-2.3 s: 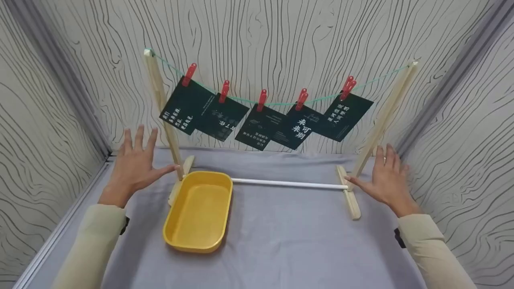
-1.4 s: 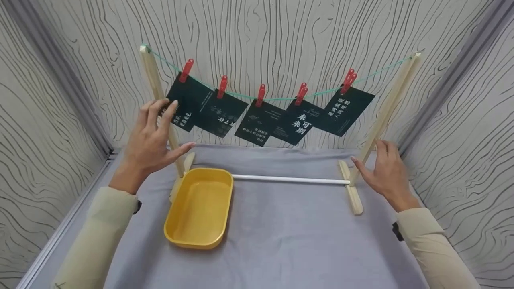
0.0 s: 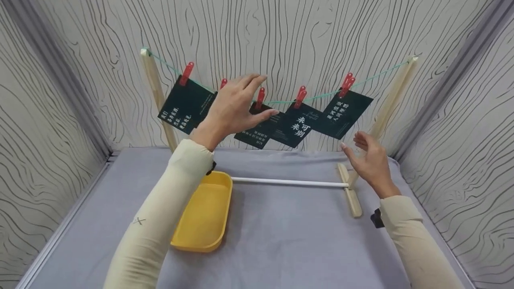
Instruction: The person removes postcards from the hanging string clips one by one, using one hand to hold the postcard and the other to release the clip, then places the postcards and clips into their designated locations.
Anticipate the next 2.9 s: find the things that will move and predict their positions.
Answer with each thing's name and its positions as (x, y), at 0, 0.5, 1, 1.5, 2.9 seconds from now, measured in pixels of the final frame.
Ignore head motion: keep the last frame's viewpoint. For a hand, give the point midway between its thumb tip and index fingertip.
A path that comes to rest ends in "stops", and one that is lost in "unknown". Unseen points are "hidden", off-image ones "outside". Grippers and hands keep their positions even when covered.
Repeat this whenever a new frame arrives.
left hand: (278, 101) (296, 102) (308, 101) (319, 98) (352, 91)
right hand: (353, 147) (351, 143) (351, 143) (349, 140) (342, 139)

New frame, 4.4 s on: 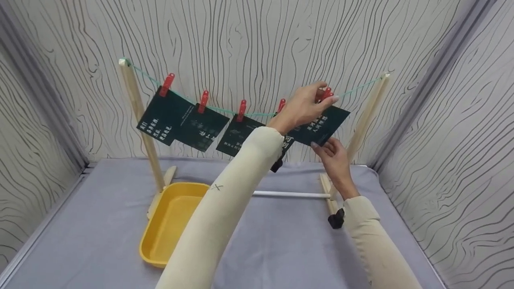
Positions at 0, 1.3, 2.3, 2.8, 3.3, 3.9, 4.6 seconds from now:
dark green postcard with white text: (320, 126) (321, 133) (317, 134) (315, 134) (316, 138) (310, 143) (314, 149)
left hand: (338, 99) (342, 103) (337, 102) (338, 99) (338, 93) (338, 88) (339, 89)
right hand: (322, 148) (324, 150) (323, 149) (321, 150) (321, 155) (315, 160) (319, 164)

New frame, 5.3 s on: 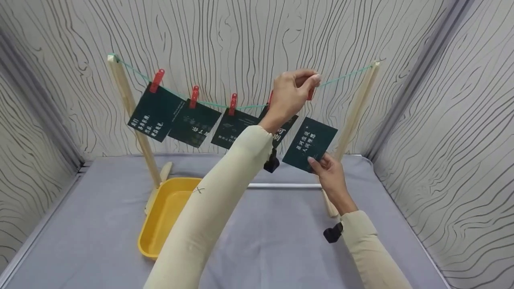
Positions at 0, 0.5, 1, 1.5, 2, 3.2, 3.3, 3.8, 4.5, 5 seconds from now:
dark green postcard with white text: (309, 144) (305, 150) (300, 151) (296, 154) (294, 155) (282, 168) (281, 169) (276, 180) (269, 189) (262, 193)
red plastic clothespin: (310, 91) (309, 98) (304, 104) (298, 110) (295, 115) (275, 131) (272, 134) (264, 139) (255, 152) (247, 155)
left hand: (326, 86) (324, 93) (318, 99) (311, 106) (309, 113) (289, 132) (287, 134) (280, 140) (275, 159) (268, 166)
right hand: (314, 162) (311, 166) (306, 168) (302, 171) (299, 172) (289, 183) (289, 185) (285, 195) (278, 203) (272, 208)

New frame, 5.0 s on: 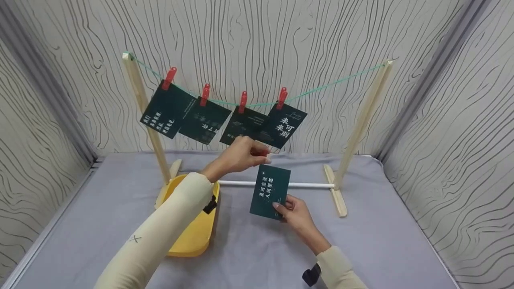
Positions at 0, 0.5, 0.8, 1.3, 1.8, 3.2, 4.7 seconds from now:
dark green postcard with white text: (270, 192) (267, 196) (264, 198) (262, 202) (259, 205) (254, 211) (253, 217)
red plastic clothespin: (256, 153) (245, 159) (240, 160) (228, 167) (217, 172) hidden hidden
left hand: (277, 165) (266, 171) (260, 172) (247, 179) (236, 185) (211, 196) (213, 200)
right hand: (280, 207) (277, 211) (274, 214) (272, 217) (269, 219) (264, 226) (271, 231)

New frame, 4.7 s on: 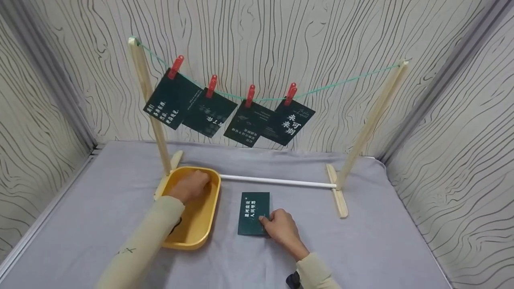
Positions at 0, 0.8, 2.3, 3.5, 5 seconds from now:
left hand: (214, 194) (214, 196) (222, 185) (240, 178) (260, 146)
right hand: (270, 229) (271, 230) (278, 227) (277, 202) (283, 179)

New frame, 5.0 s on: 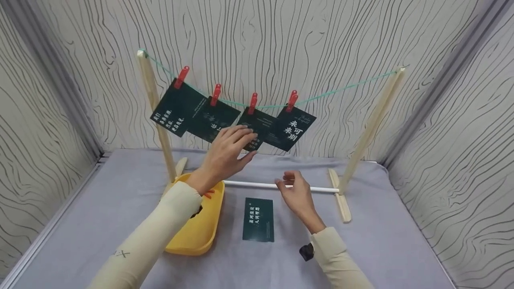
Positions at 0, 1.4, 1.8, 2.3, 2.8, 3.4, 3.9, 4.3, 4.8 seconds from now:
left hand: (263, 151) (275, 126) (280, 122) (284, 117) (292, 112) (298, 102) stops
right hand: (286, 184) (294, 170) (295, 167) (293, 163) (294, 160) (293, 157) (293, 154) stops

